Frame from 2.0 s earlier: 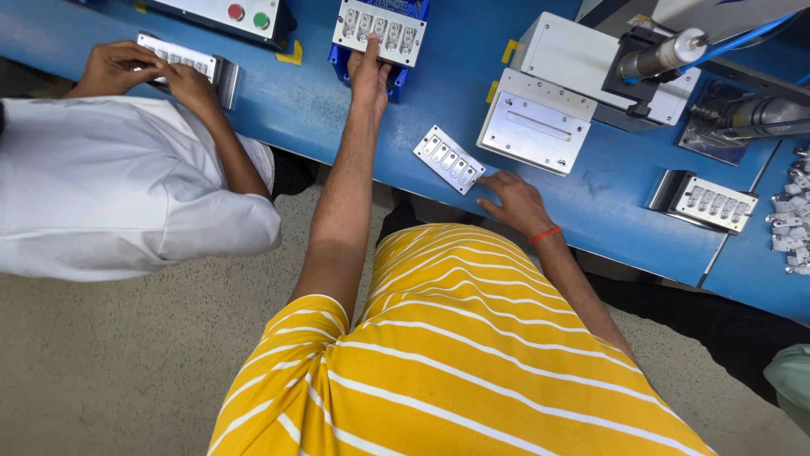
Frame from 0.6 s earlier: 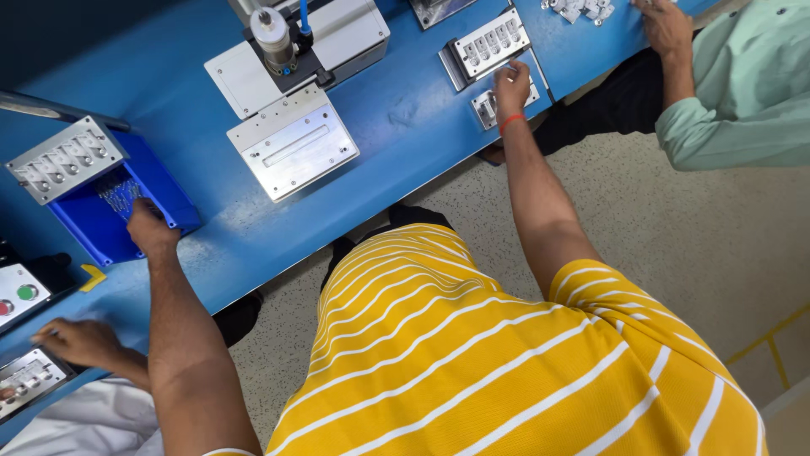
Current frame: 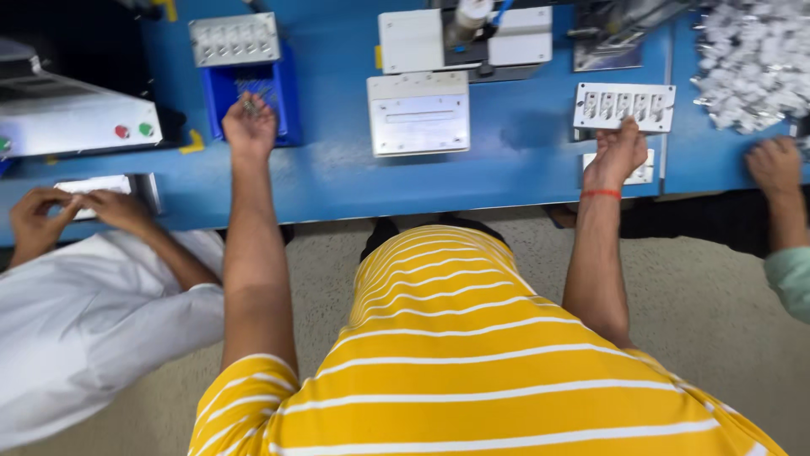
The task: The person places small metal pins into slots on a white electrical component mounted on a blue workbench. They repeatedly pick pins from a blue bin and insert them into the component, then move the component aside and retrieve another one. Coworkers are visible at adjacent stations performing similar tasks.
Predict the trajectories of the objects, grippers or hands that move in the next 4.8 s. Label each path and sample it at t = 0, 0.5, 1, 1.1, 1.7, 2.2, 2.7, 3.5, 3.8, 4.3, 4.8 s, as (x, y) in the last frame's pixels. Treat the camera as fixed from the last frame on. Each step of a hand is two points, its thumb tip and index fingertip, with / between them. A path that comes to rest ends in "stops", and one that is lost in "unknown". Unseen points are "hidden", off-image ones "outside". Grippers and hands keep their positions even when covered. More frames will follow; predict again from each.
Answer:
five-slot metal jig plate: (624, 106) (427, 116) (422, 116) (435, 113) stops
bunch of small metal pins: (251, 109) (256, 103) (250, 116) (252, 122) hidden hidden (391, 175) (395, 177) stops
left hand: (241, 92)/(247, 88) (240, 86)/(255, 88) (229, 96)/(245, 99) (231, 105)/(246, 107) (350, 214)/(359, 222) (361, 230)/(368, 236) (381, 161)/(392, 164) (384, 164)/(401, 157) stops
right hand: (626, 116)/(622, 121) (438, 133)/(437, 127) (447, 130)/(443, 129) (466, 126)/(463, 125) unknown

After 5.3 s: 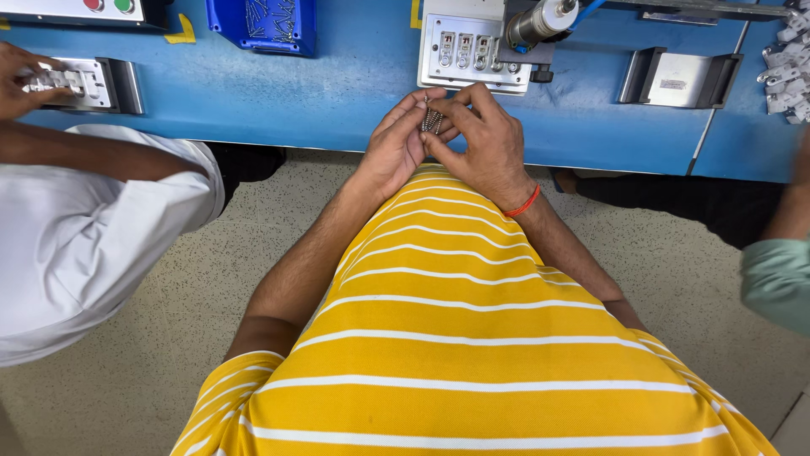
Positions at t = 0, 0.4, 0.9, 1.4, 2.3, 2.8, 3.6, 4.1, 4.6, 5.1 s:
five-slot metal jig plate: (63, 82) (63, 82) (63, 82) (63, 82) (63, 82) (63, 82) (63, 82) (63, 82) (363, 74) (537, 107)
bunch of small metal pins: (432, 120) (435, 121) (434, 122) (441, 132) (424, 129) (352, 131) (373, 120) (366, 124) (337, 140) (358, 137)
left hand: (420, 107)/(439, 94) (423, 105)/(445, 91) (424, 108)/(442, 99) (442, 123)/(455, 95) (421, 118)/(437, 98) (355, 130)/(355, 107) (387, 121)/(370, 67) (375, 122)/(373, 92) (346, 135)/(344, 118) (375, 128)/(375, 117)
right hand: (424, 139)/(434, 107) (428, 137)/(437, 106) (428, 139)/(438, 109) (441, 115)/(455, 111) (452, 88)/(455, 81) (336, 53)/(334, 21) (382, 116)/(379, 107) (365, 109)/(360, 93) (384, 118)/(376, 80) (549, 135)/(543, 116)

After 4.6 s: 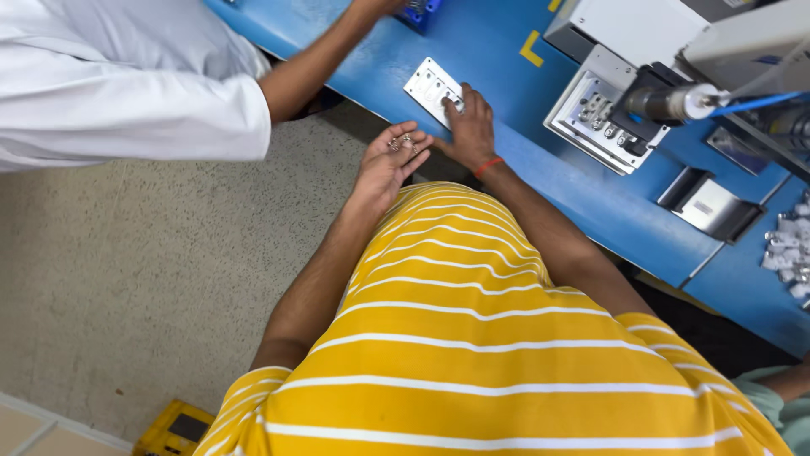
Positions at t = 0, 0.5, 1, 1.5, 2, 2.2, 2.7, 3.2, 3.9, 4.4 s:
five-slot metal jig plate: (439, 94) (581, 191) (731, 252) outside stops
bunch of small metal pins: (401, 142) (425, 149) (501, 163) (522, 158) (517, 161) (506, 157) (506, 155) (506, 156) (522, 168) (527, 156)
left hand: (413, 142)/(415, 125) (444, 148)/(445, 138) (511, 165)/(516, 153) (532, 164)/(543, 153) (528, 167)/(538, 157) (522, 164)/(528, 153) (521, 160)/(526, 150) (524, 161)/(534, 147) (540, 178)/(553, 159) (547, 160)/(557, 151)
right hand: (438, 140)/(448, 104) (565, 216)/(567, 199) (654, 233)/(665, 225) (541, 188)/(557, 177) (576, 168)/(585, 163) (619, 146)/(627, 142) (615, 130)/(622, 130) (602, 131)/(610, 131) (554, 175)/(558, 165) (561, 163)/(567, 156)

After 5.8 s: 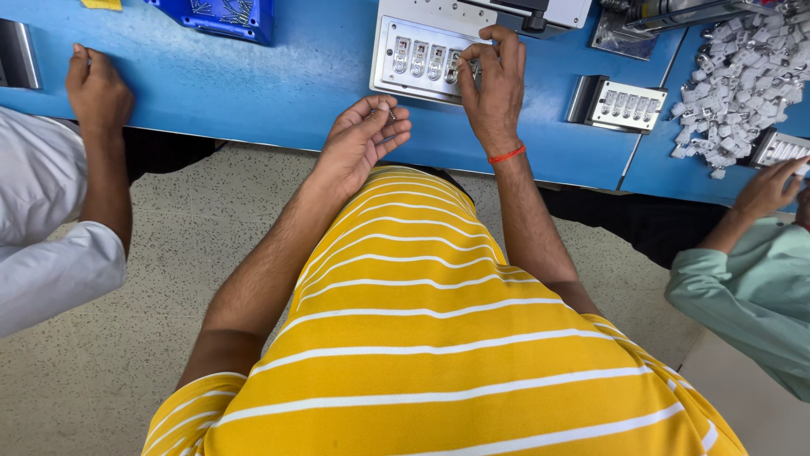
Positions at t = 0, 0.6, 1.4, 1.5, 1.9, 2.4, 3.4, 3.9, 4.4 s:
bunch of small metal pins: (385, 114) (384, 115) (398, 115) (398, 115) (391, 116) (382, 117) (384, 119) (349, 82) (361, 103)
left hand: (384, 105)/(394, 104) (382, 106)/(389, 103) (400, 108)/(410, 100) (400, 109)/(410, 101) (398, 117)/(412, 102) (387, 122)/(397, 95) (397, 116)/(390, 62) (353, 85)/(356, 73) (365, 106)/(374, 96)
right hand: (459, 61)/(465, 58) (456, 60)/(463, 56) (408, 123)/(411, 111) (410, 122)/(413, 110) (444, 69)/(450, 63) (433, 55)/(440, 47) (398, 115)/(400, 104) (433, 58)/(438, 42) (429, 53)/(434, 39)

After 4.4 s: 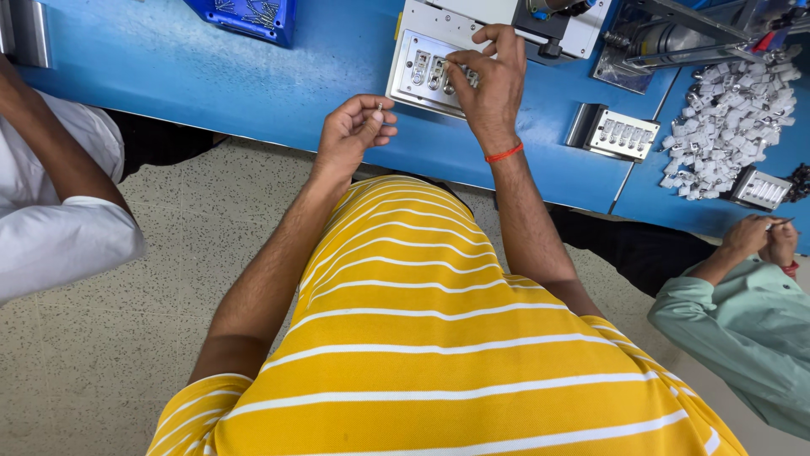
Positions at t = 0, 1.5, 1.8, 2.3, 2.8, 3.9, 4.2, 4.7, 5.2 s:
five-slot metal jig plate: (623, 134) (623, 134) (623, 134) (623, 134) (623, 134) (623, 134) (623, 134) (619, 143) (515, 132)
five-slot metal jig plate: (451, 75) (451, 75) (451, 75) (451, 75) (447, 70) outside outside outside outside
left hand: (381, 114)/(390, 105) (384, 110)/(392, 107) (372, 116)/(379, 112) (365, 117)/(374, 112) (378, 121)/(377, 104) outside outside (251, 42)/(241, 46) (358, 85)/(345, 72)
right hand: (445, 70)/(452, 57) (430, 68)/(436, 58) (425, 59)/(431, 50) (420, 57)/(427, 46) (437, 98)/(444, 31) (450, 155)/(462, 126) (550, 176)/(567, 163) (589, 159)/(605, 118) (492, 160)/(510, 104)

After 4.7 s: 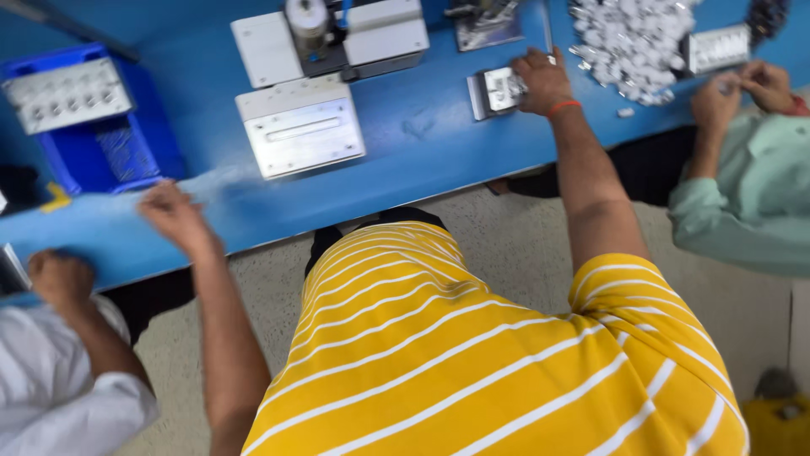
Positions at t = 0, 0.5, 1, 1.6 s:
five-slot metal jig plate: (521, 84) (350, 149) (268, 147) (275, 142)
left hand: (161, 184)/(161, 189) (248, 171)/(249, 162) (255, 161)/(257, 155) (260, 159)/(258, 155)
right hand: (524, 107)/(513, 63) (395, 168)/(378, 115) (310, 168)/(280, 120) (320, 170)/(301, 104)

